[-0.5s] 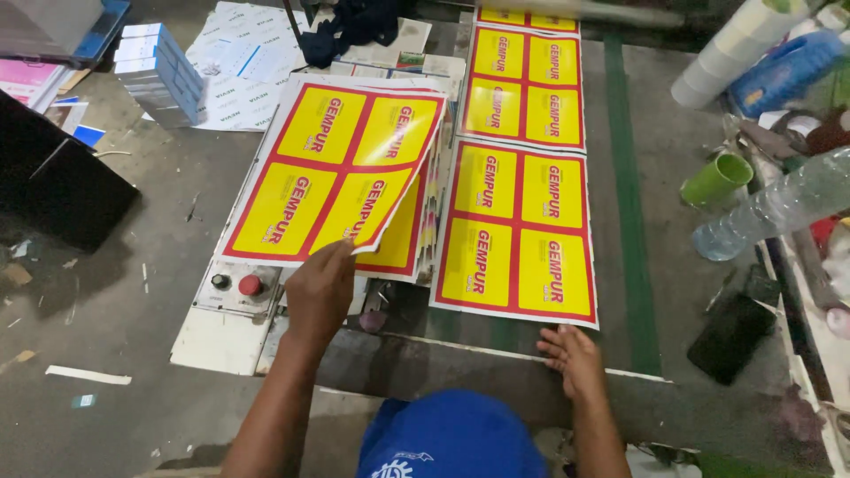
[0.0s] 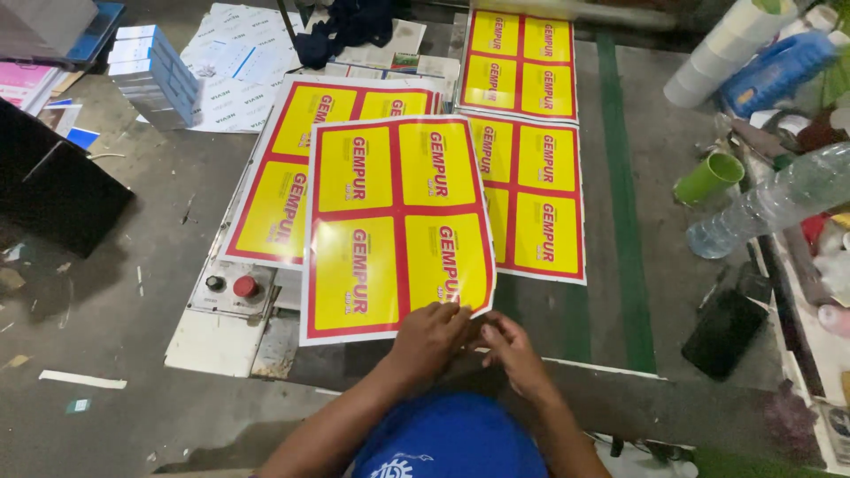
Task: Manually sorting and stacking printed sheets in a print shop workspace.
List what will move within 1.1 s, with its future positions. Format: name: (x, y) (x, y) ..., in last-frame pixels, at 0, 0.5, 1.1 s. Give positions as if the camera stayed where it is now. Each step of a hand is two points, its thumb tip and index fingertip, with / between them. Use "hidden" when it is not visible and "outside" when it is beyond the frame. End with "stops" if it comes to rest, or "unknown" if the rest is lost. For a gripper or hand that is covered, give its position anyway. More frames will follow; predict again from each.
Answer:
yellow and red printed GEMPUR sheet: (397, 216) (422, 205) (428, 201)
left hand: (464, 334)/(466, 310) (443, 316)/(440, 293) (416, 303)/(424, 278)
right hand: (489, 329)/(479, 318) (517, 324)/(510, 310) (430, 365)/(419, 338)

